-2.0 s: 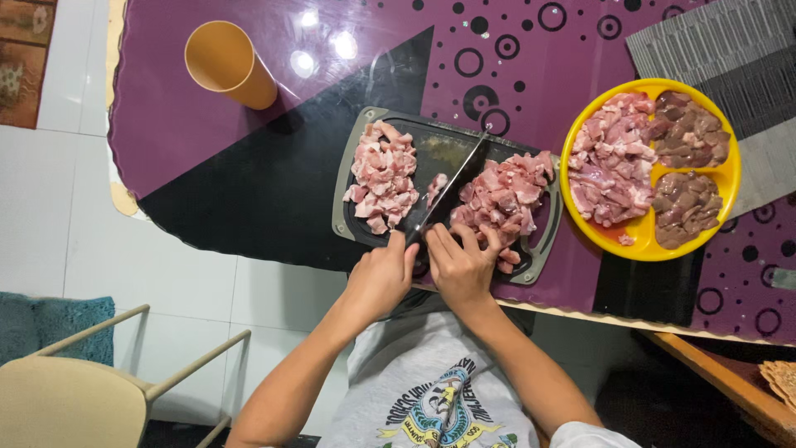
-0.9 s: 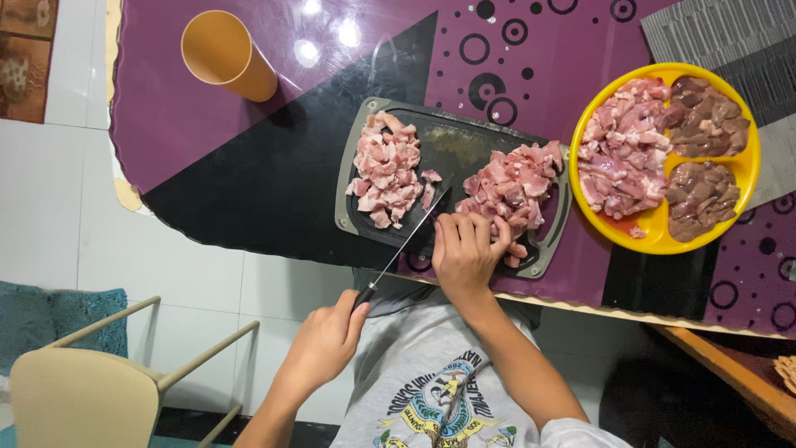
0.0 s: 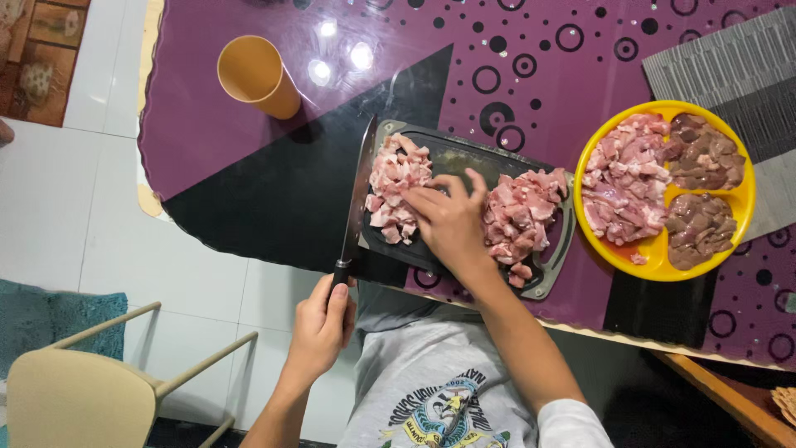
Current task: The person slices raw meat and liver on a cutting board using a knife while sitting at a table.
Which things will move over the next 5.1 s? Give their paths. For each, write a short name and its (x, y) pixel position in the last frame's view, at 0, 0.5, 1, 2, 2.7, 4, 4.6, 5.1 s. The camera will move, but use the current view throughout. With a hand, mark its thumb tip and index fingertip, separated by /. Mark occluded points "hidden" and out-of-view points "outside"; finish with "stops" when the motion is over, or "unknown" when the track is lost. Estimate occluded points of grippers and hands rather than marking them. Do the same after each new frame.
black-handled kitchen knife: (353, 218) (374, 211) (417, 218) (515, 218) (523, 213) (423, 213) (430, 238) (442, 233)
small piece of raw pink meat: (445, 201) (446, 204) (567, 207) hidden hidden hidden hidden hidden
small chunk of raw pink meat: hidden hidden hidden hidden hidden (468, 187) (446, 211) (450, 227)
left hand: (344, 286)/(358, 286) (360, 281)/(373, 281) (397, 282)/(405, 280) (476, 287)/(478, 250) (479, 278)/(482, 248) (403, 286)/(402, 257) (407, 290)/(409, 263) (419, 279)/(419, 255)
right hand: (418, 212)/(406, 194) (450, 204)/(449, 197) (559, 213)/(574, 210) (661, 176)/(672, 164) (650, 173)/(658, 169) (471, 194)/(480, 188) (453, 228)/(460, 217) (454, 243)/(465, 237)

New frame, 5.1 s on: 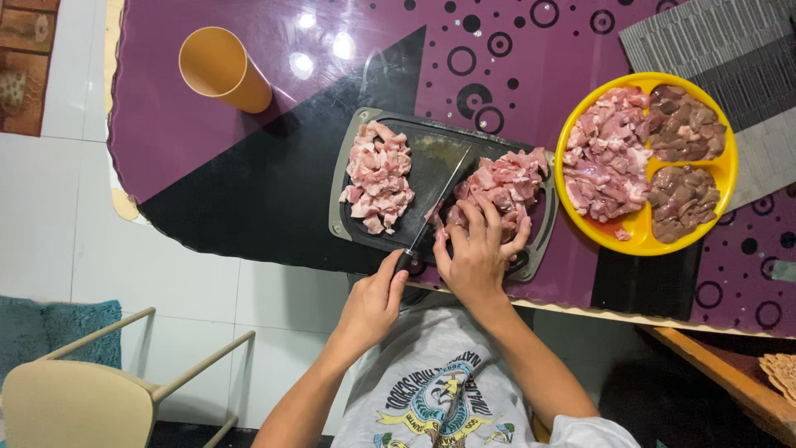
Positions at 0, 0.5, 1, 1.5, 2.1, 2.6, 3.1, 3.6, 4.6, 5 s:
black-handled kitchen knife: (425, 224) (429, 231) (426, 229) (435, 207) (426, 223) (428, 228) (406, 253) (419, 234) (404, 263) (430, 234)
left hand: (404, 273)/(403, 248) (411, 283)/(409, 258) (408, 283)/(405, 258) (417, 265)/(412, 243) (406, 280)/(406, 254) (406, 278)/(408, 255) (384, 298)/(385, 272) (394, 283)/(398, 258) (377, 311)/(379, 286) (412, 279)/(409, 258)
right hand: (439, 233)/(450, 227) (441, 241)/(446, 229) (440, 242)/(444, 236) (438, 242)/(444, 238) (438, 240)/(444, 239) (436, 240)/(444, 241) (436, 240)/(443, 239) (435, 240)/(441, 242) (442, 236)/(445, 229) (445, 239)/(445, 230)

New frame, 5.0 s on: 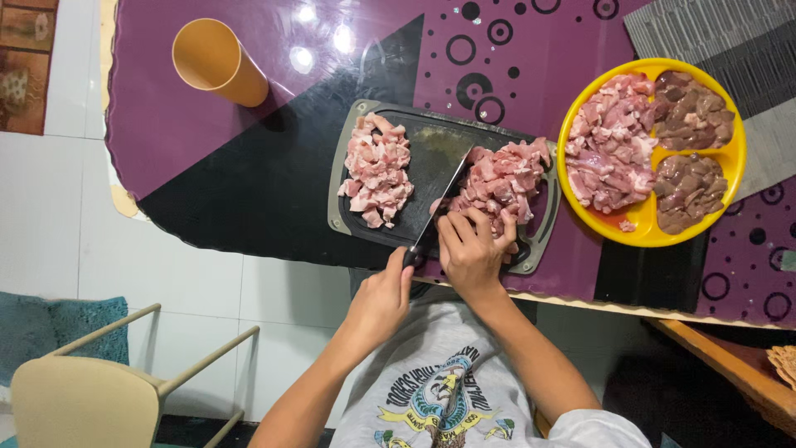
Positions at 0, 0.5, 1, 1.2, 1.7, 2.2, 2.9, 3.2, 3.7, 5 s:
black-handled kitchen knife: (427, 224) (418, 213) (405, 199) (391, 195) (310, 186) (351, 186) (474, 185) (499, 182) (472, 185) (391, 205)
small chunk of raw pink meat: (440, 208) (430, 201) (430, 201) (430, 201) (407, 194) hidden hidden hidden hidden hidden
left hand: (410, 269)/(406, 249) (396, 261)/(401, 242) (379, 261)/(390, 241) (369, 259)/(379, 237) (311, 258)/(320, 233) (345, 257)/(352, 234) (447, 250)/(455, 229) (471, 246)/(478, 225) (451, 249)/(457, 226) (377, 271)/(386, 247)
right hand: (442, 229)/(442, 220) (462, 226)/(465, 228) (508, 182)/(519, 176) (488, 189)/(491, 179) (411, 193)/(410, 185) (403, 204)/(403, 194) (637, 209)/(649, 186) (619, 197)/(638, 179) (596, 173)/(617, 164) (454, 210)/(458, 197)

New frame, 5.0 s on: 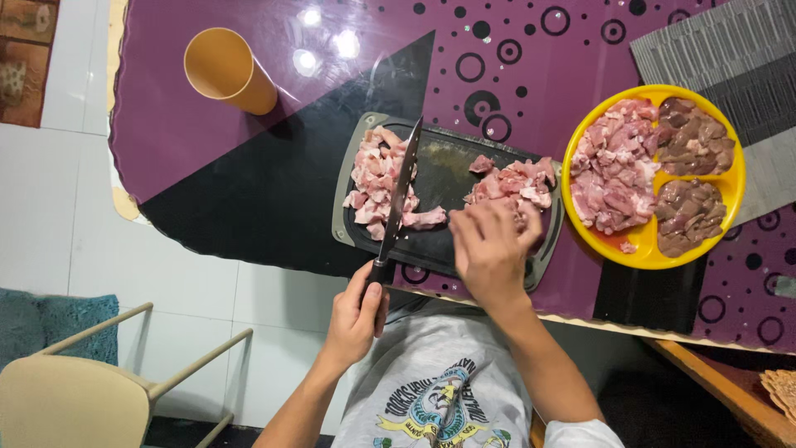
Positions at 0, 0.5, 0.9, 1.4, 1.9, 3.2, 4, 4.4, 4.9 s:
black-handled kitchen knife: (393, 218) (388, 218) (387, 214) (402, 232) (405, 232) (422, 228) (427, 225) (405, 247) (407, 238)
strip of raw pink meat: (425, 219) (412, 219) (418, 212) (421, 234) (419, 234) (418, 229) (418, 226) (414, 225) (414, 212)
left hand: (377, 283)/(386, 259) (372, 285)/(381, 261) (372, 284)/(381, 260) (384, 290)/(390, 268) (389, 288)/(390, 267) (394, 277)/(392, 250) (396, 278)/(394, 250) (381, 295)/(377, 266) (387, 287)/(380, 258)
right hand: (455, 225)/(459, 214) (427, 226)/(422, 216) (437, 217)/(426, 203) (434, 252)/(428, 238) (434, 256)/(423, 240) (430, 255)/(427, 239) (431, 254)/(425, 234) stops

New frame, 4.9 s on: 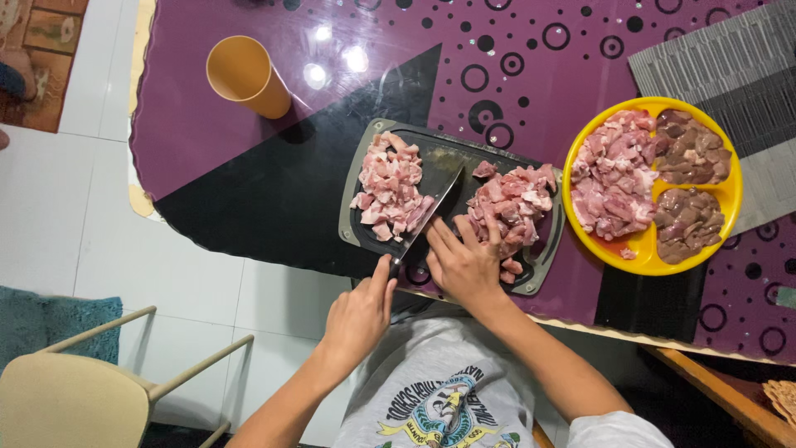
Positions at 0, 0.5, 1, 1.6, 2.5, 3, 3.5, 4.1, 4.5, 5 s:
black-handled kitchen knife: (414, 235) (397, 260) (415, 222) (434, 195) (409, 237) (421, 211) (417, 224) (401, 251) (405, 243) (343, 209)
strip of raw pink meat: (422, 210) (422, 206) (423, 199) (425, 191) (427, 195) (423, 185) (422, 195) (429, 192) (430, 190) (426, 197)
left hand: (394, 282)/(387, 254) (377, 311)/(363, 285) (395, 266)/(381, 266) (411, 240)/(398, 239) (392, 280)/(379, 281) (404, 252)/(392, 253) (399, 265)/(387, 266) (383, 294)/(373, 294) (388, 283)/(384, 279) (328, 280)/(340, 265)
right hand: (433, 249)/(431, 228) (434, 245)/(433, 218) (436, 240)/(435, 213) (437, 238)/(436, 211) (440, 234)/(438, 211) (439, 236)/(437, 213) (442, 232)/(438, 218) (450, 224)/(447, 212) (516, 227)/(521, 222) (416, 189)/(416, 181)

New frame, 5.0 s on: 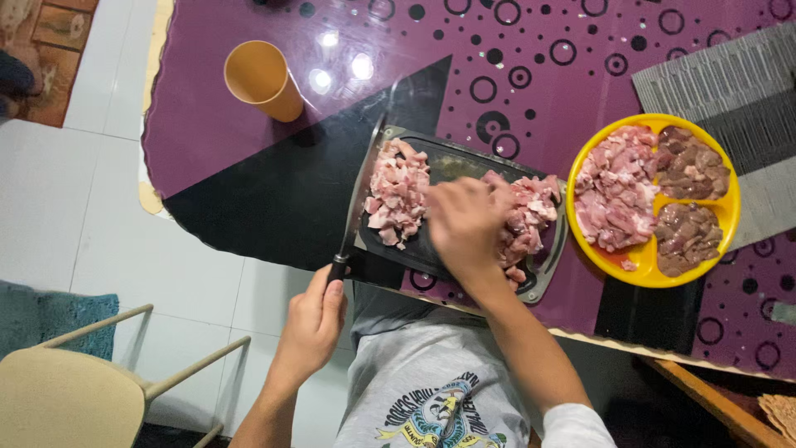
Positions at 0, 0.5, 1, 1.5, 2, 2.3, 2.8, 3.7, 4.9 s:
black-handled kitchen knife: (354, 214) (374, 224) (424, 244) (438, 241) (399, 285) (416, 264) (419, 219) (387, 211) (442, 187)
strip of raw pink meat: (435, 204) (432, 210) (437, 223) (438, 222) (432, 225) (436, 224) (436, 221) hidden hidden
left hand: (338, 283)/(350, 268) (353, 290)/(362, 273) (400, 300)/(403, 281) (414, 286)/(410, 269) (374, 332)/(368, 332) (394, 308)/(388, 300) (395, 266)/(399, 258) (370, 278)/(383, 268) (432, 246)/(440, 240)
right hand: (426, 196)/(426, 189) (448, 208)/(437, 192) (447, 249)/(449, 237) (447, 252)/(447, 239) (445, 240)/(449, 236) (447, 244)/(448, 240) (449, 253)/(457, 246) (443, 262)/(442, 246) (627, 244)/(635, 246)

